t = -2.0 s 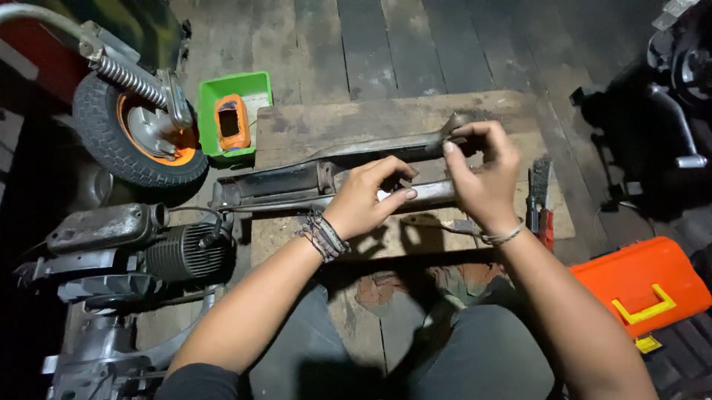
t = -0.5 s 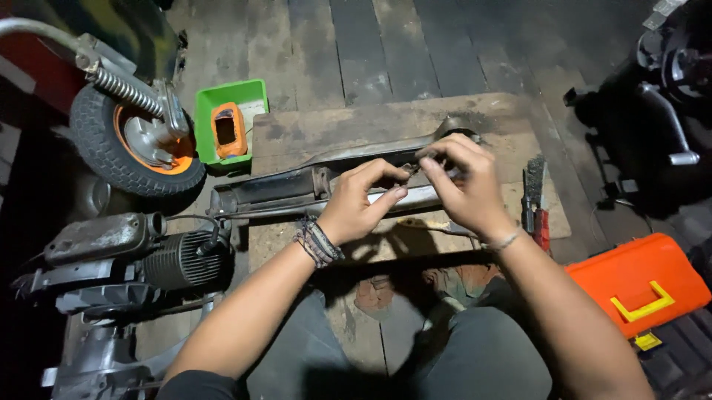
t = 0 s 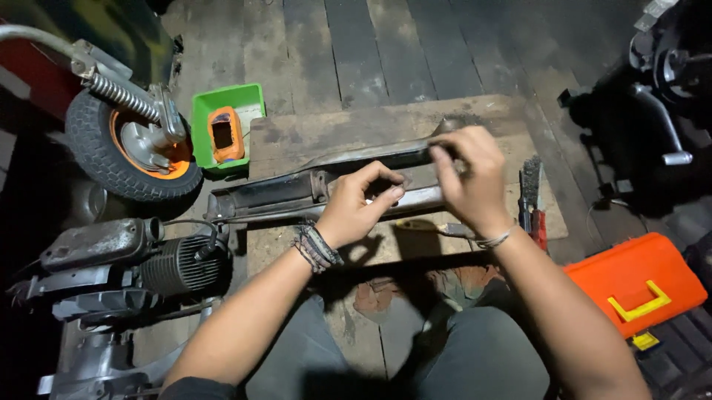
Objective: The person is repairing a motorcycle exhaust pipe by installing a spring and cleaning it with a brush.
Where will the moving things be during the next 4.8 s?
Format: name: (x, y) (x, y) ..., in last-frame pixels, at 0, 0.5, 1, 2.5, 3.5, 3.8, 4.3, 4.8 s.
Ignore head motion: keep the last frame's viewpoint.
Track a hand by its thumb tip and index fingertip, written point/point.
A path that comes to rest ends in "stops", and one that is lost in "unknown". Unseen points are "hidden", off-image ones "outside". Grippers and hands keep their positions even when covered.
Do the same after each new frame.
small wire brush with pale handle: (437, 150) (435, 149) (431, 149) (428, 162) (442, 149) (448, 141) (420, 164) (446, 140)
left hand: (401, 188)/(403, 177) (396, 184)/(400, 175) (400, 185)/(403, 174) (402, 185)/(407, 176) (392, 180)/(402, 180) (392, 181)/(406, 185) (390, 175)/(404, 178) (396, 180)/(407, 181)
right hand: (434, 145)/(431, 144) (429, 151)/(425, 150) (426, 148)/(429, 146) (424, 160)/(423, 158) (430, 152)/(433, 149) (439, 142)/(437, 138) (413, 169)/(413, 164) (439, 142)/(442, 135)

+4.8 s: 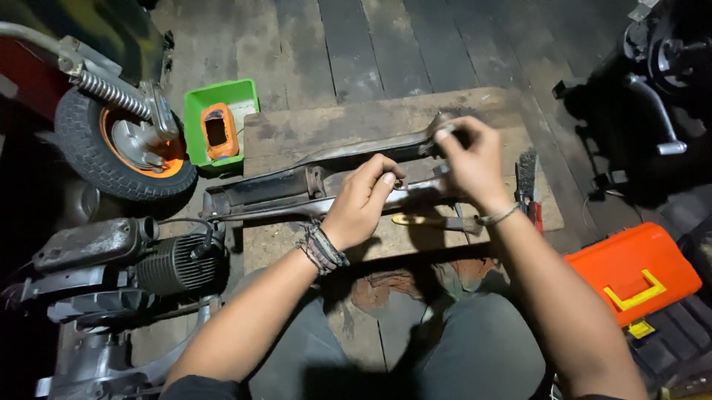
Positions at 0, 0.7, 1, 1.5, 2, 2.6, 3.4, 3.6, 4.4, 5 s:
small rusty metal bracket on a thin rod: (399, 183) (394, 179) (390, 178) (390, 184) (387, 183) (389, 186) (395, 189) (395, 192) (398, 198) (401, 192)
small wire brush with pale handle: (442, 132) (414, 155) (427, 147) (417, 151) (430, 144) (431, 145) (411, 166) (433, 149) (419, 160) (419, 169)
left hand: (391, 174)/(403, 174) (381, 163)/(395, 166) (376, 161)/(390, 164) (375, 162)/(392, 167) (375, 163)/(391, 170) (377, 168)/(391, 174) (382, 172)/(395, 176) (383, 174)/(393, 178) (389, 180)/(398, 179) (390, 178)/(400, 179)
right hand: (435, 134)/(437, 127) (406, 161)/(404, 155) (418, 148)/(417, 141) (413, 151)/(413, 146) (422, 148)/(419, 145) (425, 145)/(422, 143) (403, 174)/(402, 173) (424, 154)/(422, 154) (415, 171)/(413, 165) (416, 177)/(410, 176)

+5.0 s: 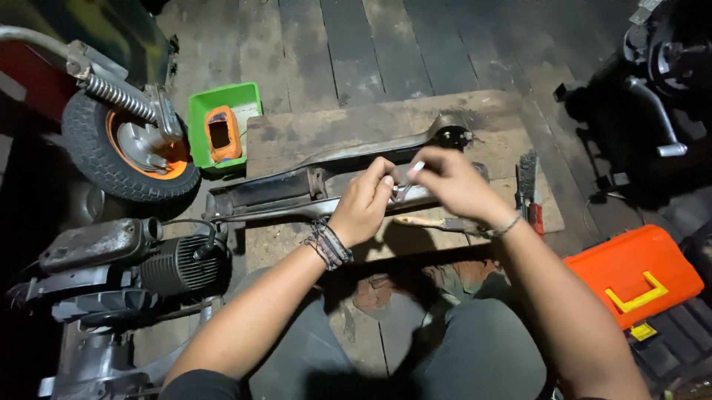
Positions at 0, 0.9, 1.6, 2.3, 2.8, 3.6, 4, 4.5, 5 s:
small rusty metal bracket on a thin rod: (398, 192) (403, 200) (399, 199) (401, 198) (402, 197) (395, 194) (395, 195) (394, 190) (392, 173)
small wire brush with pale handle: (416, 169) (437, 147) (441, 145) (440, 145) (412, 174) (415, 156) (434, 144) (409, 171) (442, 138)
left hand: (387, 178)/(397, 179) (393, 184)/(402, 188) (390, 184)/(399, 187) (389, 181)/(398, 185) (389, 182)/(399, 187) (380, 170)/(392, 178) (378, 168)/(392, 179) (382, 168)/(395, 175) (381, 153)/(393, 162)
right hand: (413, 177)/(408, 177) (427, 154)/(430, 156) (430, 150)/(431, 155) (427, 150)/(429, 155) (407, 183)/(404, 186) (409, 161)/(406, 156) (427, 143)/(426, 142) (407, 177)/(402, 172) (434, 135)/(434, 138)

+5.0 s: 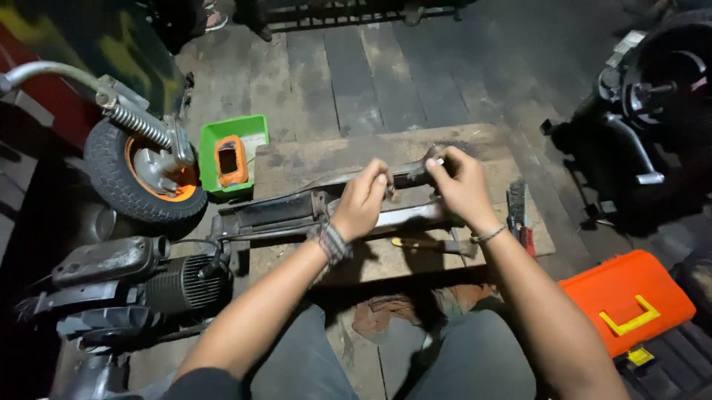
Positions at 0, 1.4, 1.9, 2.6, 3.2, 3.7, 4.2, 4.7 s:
small wire brush with pale handle: (436, 162) (416, 178) (429, 168) (432, 170) (435, 166) (415, 179) (422, 178) (432, 166)
left hand: (381, 174)/(392, 183) (393, 186)/(401, 194) (376, 176)/(387, 185) (382, 181)/(392, 190) (380, 177)/(390, 188) (391, 184)/(399, 193) stops
right hand: (429, 160)/(429, 162) (409, 183)/(413, 186) (418, 169)/(422, 175) (419, 175)/(425, 179) (426, 170)/(426, 173) (408, 181)/(411, 183) (412, 180)/(416, 189) (426, 170)/(429, 171)

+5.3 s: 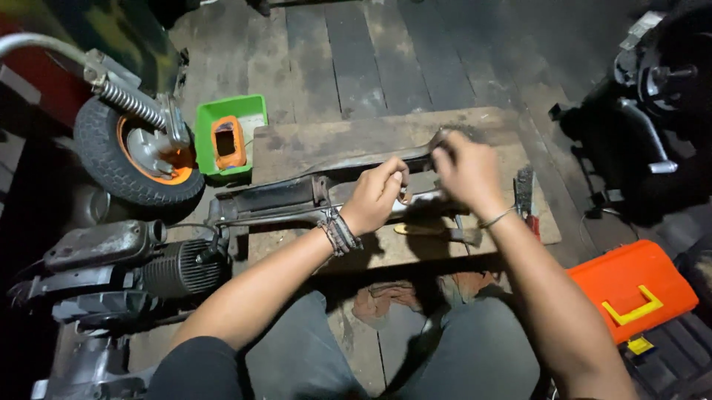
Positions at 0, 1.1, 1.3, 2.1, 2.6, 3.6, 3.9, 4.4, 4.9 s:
small rusty metal bracket on a thin rod: (404, 196) (406, 199) (401, 190) (395, 156) (386, 150) (401, 156) (403, 155) (403, 159) (397, 158)
small wire brush with pale handle: (438, 149) (433, 153) (425, 175) (446, 146) (437, 145) (437, 148) (431, 146) (418, 159) (438, 151)
left hand: (401, 174)/(410, 183) (403, 180)/(408, 185) (393, 172)/(403, 180) (382, 161)/(385, 156) (376, 153)/(376, 149) (389, 158)/(393, 156) (392, 158)/(397, 156) (389, 160)/(393, 161) (385, 159)/(388, 158)
right hand: (433, 152)/(438, 146) (426, 155)/(435, 157) (416, 181)/(420, 182) (441, 143)/(450, 136) (437, 146)/(440, 144) (440, 157)/(437, 150) (435, 159)/(434, 151) (424, 174)/(426, 164) (437, 156)/(443, 152)

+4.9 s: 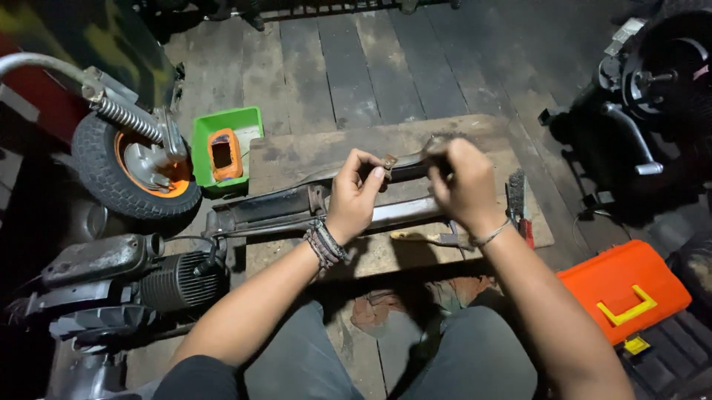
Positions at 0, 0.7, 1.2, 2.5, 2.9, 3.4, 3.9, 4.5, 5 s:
small rusty metal bracket on a thin rod: (388, 167) (386, 167) (385, 165) (391, 174) (392, 177) (393, 176) (390, 182) (388, 188) (390, 194)
small wire brush with pale handle: (428, 159) (411, 167) (428, 156) (417, 172) (411, 180) (410, 173) (406, 186) (411, 191) (436, 156)
left hand: (377, 167)/(379, 167) (377, 165)/(379, 164) (376, 163)/(378, 160) (379, 172)/(386, 173) (383, 173)/(388, 173) (385, 176)/(390, 176) (380, 173)/(387, 174) (379, 173)/(387, 178) (386, 180)/(394, 184)
right hand: (428, 164)/(433, 160) (410, 183)/(412, 174) (421, 162)/(430, 139) (415, 177)/(409, 166) (409, 184)/(406, 184) (411, 177)/(413, 183) (411, 189)/(413, 191) (413, 198)/(411, 202) (433, 163)/(436, 169)

